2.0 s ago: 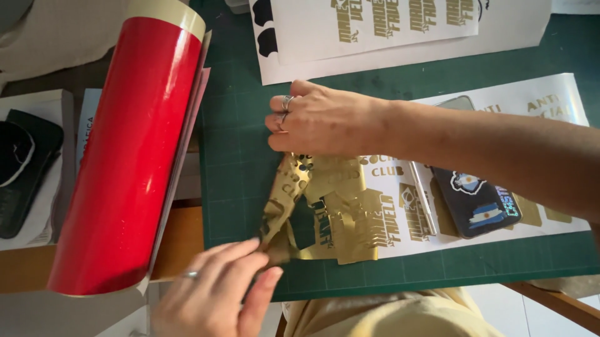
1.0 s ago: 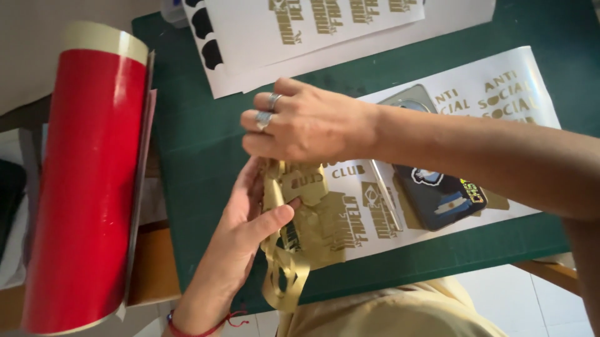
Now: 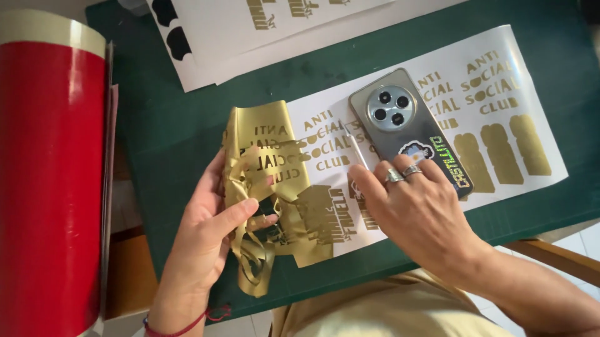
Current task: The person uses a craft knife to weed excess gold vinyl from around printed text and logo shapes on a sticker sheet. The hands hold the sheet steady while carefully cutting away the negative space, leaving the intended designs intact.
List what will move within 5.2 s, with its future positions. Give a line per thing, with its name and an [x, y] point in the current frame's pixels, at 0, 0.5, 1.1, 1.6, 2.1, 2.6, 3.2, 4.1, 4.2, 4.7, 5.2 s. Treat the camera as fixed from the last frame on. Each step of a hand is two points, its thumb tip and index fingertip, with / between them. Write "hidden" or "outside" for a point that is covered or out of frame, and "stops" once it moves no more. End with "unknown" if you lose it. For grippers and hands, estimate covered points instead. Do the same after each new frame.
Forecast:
silver craft knife: [360, 159] [380, 177] [365, 223] [355, 226] [376, 248] [372, 246] [376, 248] [365, 241] [362, 240] [379, 244] [381, 246]
crumpled excess gold vinyl: [270, 185] [267, 187] [265, 187] [262, 188] [262, 188] [262, 187] [262, 188] [261, 189] stops
left hand: [253, 203]/[236, 146] [253, 202]/[235, 144] [251, 201]/[236, 144] [247, 200]/[238, 144] [245, 198]/[237, 146] [245, 197]/[238, 146] [242, 196]/[235, 147] [238, 196]/[234, 149] [238, 196]/[233, 149] [235, 194]/[232, 151] [229, 194]/[228, 152]
right hand: [385, 180]/[367, 177] [403, 201]/[374, 191] [354, 246]/[354, 233] [360, 243]/[338, 230] [377, 264]/[362, 238] [369, 248]/[354, 238] [379, 248]/[359, 240] [362, 248]/[348, 236] [360, 253]/[346, 237] [380, 251]/[360, 233] [383, 253]/[363, 235]

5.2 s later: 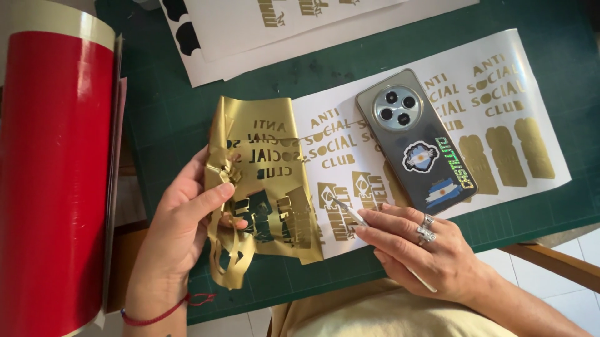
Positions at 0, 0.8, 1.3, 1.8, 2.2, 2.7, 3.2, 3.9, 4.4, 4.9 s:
silver craft knife: [380, 240] [363, 221] [351, 218] stops
crumpled excess gold vinyl: [258, 183] [258, 185] [260, 184] [262, 184] [264, 184] [269, 185] [270, 184] [272, 185] [276, 188] [269, 184]
left hand: [230, 186]/[230, 145] [228, 188]/[229, 145] [233, 189]/[226, 141] [235, 190]/[230, 141] [238, 192]/[230, 142] [247, 193]/[234, 138] [248, 197]/[228, 132] [250, 197]/[230, 133] [261, 201]/[232, 144] [244, 207]/[234, 150]
right hand: [382, 248]/[362, 230] [357, 230]/[342, 208] [346, 227]/[331, 202] [350, 225]/[332, 205] [346, 219]/[331, 199] [350, 220]/[333, 199] [347, 219]/[332, 198] [348, 221]/[332, 200] stops

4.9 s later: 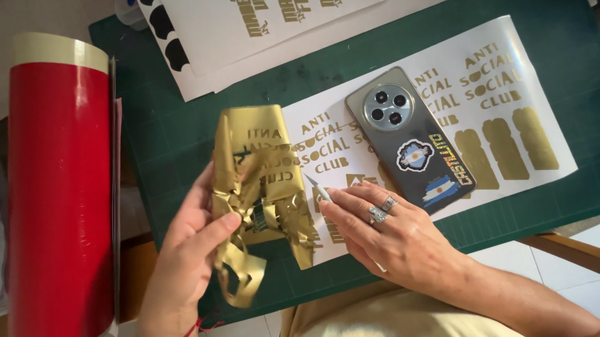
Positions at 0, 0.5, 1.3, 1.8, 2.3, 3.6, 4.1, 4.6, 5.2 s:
left hand: [234, 218]/[225, 161] [230, 211]/[200, 160] [308, 224]/[299, 179] [321, 224]/[305, 177] stops
right hand: [344, 227]/[323, 205] [345, 227]/[324, 206] [345, 228]/[326, 207] [342, 228]/[324, 206] [343, 228]/[325, 205] [341, 231]/[325, 208] [344, 231]/[327, 207] [333, 227]/[326, 206] [331, 228]/[327, 205]

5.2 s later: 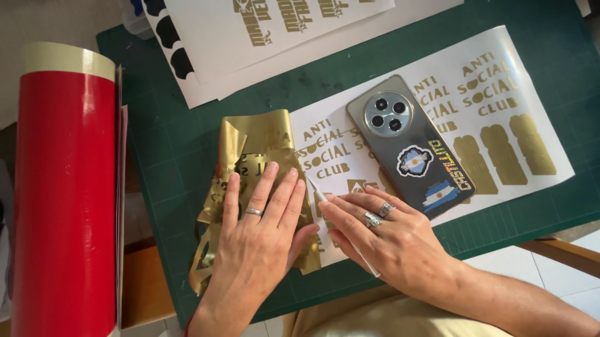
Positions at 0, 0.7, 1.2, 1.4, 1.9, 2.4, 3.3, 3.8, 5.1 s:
left hand: [318, 225]/[304, 180] [318, 225]/[304, 180] [318, 226]/[303, 179] [318, 224]/[304, 180] [320, 225]/[304, 179] [320, 224]/[305, 179] [315, 227]/[299, 179] [307, 228]/[293, 184] [305, 230]/[288, 187]

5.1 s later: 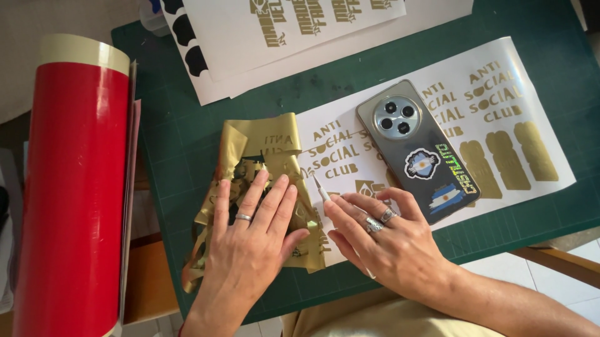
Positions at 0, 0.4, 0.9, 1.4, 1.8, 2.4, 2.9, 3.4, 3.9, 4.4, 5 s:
silver craft knife: [342, 226] [336, 226] [337, 227] [337, 226] [338, 227] [337, 227] [339, 227] [337, 226] [335, 226] [330, 228] [330, 228]
left hand: [310, 230]/[294, 186] [309, 230]/[295, 186] [309, 230]/[294, 186] [309, 229]/[294, 186] [309, 229]/[294, 185] [311, 226]/[291, 186] [312, 220]/[302, 183] [313, 221]/[300, 183] [314, 220]/[300, 182] [316, 219]/[301, 182] [310, 222]/[296, 184]
right hand: [332, 226]/[328, 204] [324, 231]/[320, 206] [324, 230]/[322, 204] [325, 232]/[323, 206] [324, 230]/[322, 204] [327, 229]/[324, 206] [328, 230]/[325, 208] [326, 228]/[323, 204] [320, 234]/[321, 203] [314, 234]/[319, 201] [315, 231]/[318, 203]

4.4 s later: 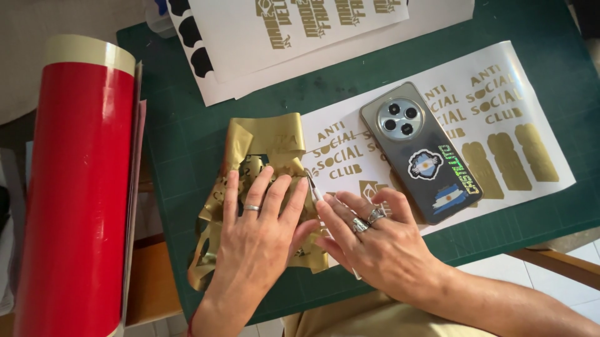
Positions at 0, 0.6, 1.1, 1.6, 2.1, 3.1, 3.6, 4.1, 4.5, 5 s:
silver craft knife: [333, 227] [333, 227] [335, 226] [353, 229] [374, 242] [373, 244] [373, 245] [378, 260] [377, 269] [380, 270]
crumpled excess gold vinyl: [262, 195] [259, 196] [256, 197] [256, 196] [256, 195] [253, 198] stops
left hand: [319, 218]/[304, 182] [313, 221]/[299, 184] [309, 221]/[295, 185] [307, 221]/[293, 186] [302, 222]/[293, 185] [295, 222]/[290, 187] [293, 221]/[289, 186] [303, 239]/[288, 186] [300, 240]/[286, 188] [297, 241]/[284, 189]
right hand: [316, 233]/[322, 200] [317, 230]/[321, 202] [321, 229]/[322, 201] [339, 232]/[333, 208] [362, 247]/[355, 223] [363, 250]/[355, 228] [363, 251]/[356, 228] [372, 263]/[360, 247] [370, 272]/[355, 256] [370, 270]/[358, 256]

